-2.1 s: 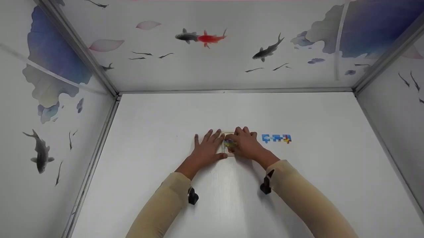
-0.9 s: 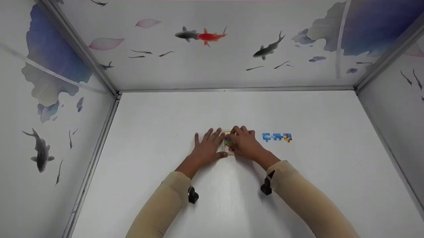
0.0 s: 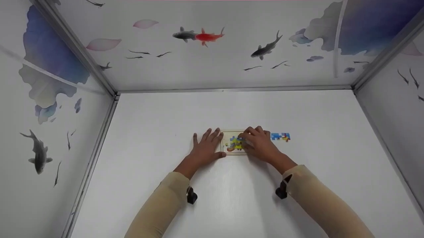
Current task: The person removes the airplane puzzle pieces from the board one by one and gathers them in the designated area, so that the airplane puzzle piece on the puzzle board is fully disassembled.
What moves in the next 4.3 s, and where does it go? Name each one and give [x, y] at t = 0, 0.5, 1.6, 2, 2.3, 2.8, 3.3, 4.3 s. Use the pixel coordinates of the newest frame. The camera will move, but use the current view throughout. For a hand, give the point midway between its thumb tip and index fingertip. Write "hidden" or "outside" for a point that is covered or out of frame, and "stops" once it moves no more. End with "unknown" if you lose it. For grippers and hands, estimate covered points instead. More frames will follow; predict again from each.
blue and green edge puzzle piece: [240, 141] [254, 144] [265, 148] [266, 147] [266, 148] [266, 147] [266, 148] hidden
right hand: [242, 142] [256, 146] [269, 151] [269, 151] [269, 151] [269, 151] [268, 150] [244, 145]

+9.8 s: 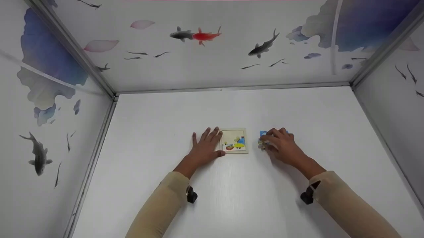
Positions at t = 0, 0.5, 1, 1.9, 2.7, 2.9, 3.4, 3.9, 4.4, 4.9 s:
yellow and blue cross-shaped puzzle piece: [262, 144] [271, 143] [274, 145] stops
right hand: [266, 144] [276, 145] [279, 147] [279, 148] [279, 148] [277, 147] [259, 143] [246, 143] [241, 143] [241, 143]

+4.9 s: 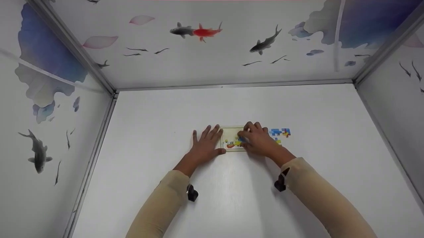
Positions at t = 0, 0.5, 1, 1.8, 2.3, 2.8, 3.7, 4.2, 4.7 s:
blue puzzle piece with red spot: [242, 138] [242, 138] [242, 138] [242, 138] [242, 137] [253, 139] [284, 142] [291, 144] [291, 143]
right hand: [242, 141] [242, 140] [242, 141] [243, 140] [243, 139] [255, 140] [284, 144] [291, 146] [291, 145]

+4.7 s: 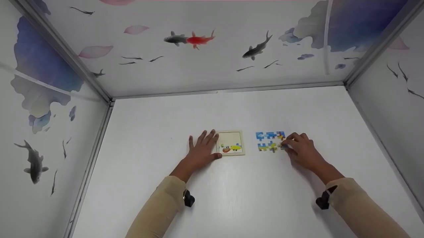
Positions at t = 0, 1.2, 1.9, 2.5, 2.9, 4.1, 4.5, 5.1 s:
white corner puzzle piece: [223, 149] [223, 149] [223, 149] [223, 149] [225, 149] [224, 148] [224, 147] [242, 150]
right hand: [286, 148] [260, 142] [230, 148] [225, 149] [225, 148] [225, 150] [226, 149] [245, 152]

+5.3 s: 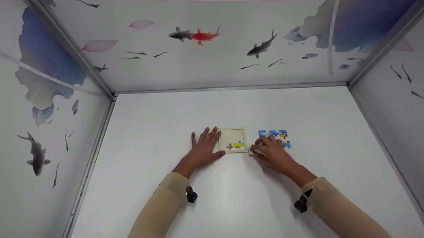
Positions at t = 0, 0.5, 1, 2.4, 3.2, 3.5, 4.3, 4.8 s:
white corner puzzle piece: [252, 151] [264, 157] [265, 156] [265, 157] hidden hidden hidden hidden
right hand: [255, 154] [266, 160] [269, 160] [269, 161] [248, 152] [239, 150] [233, 149] [233, 148]

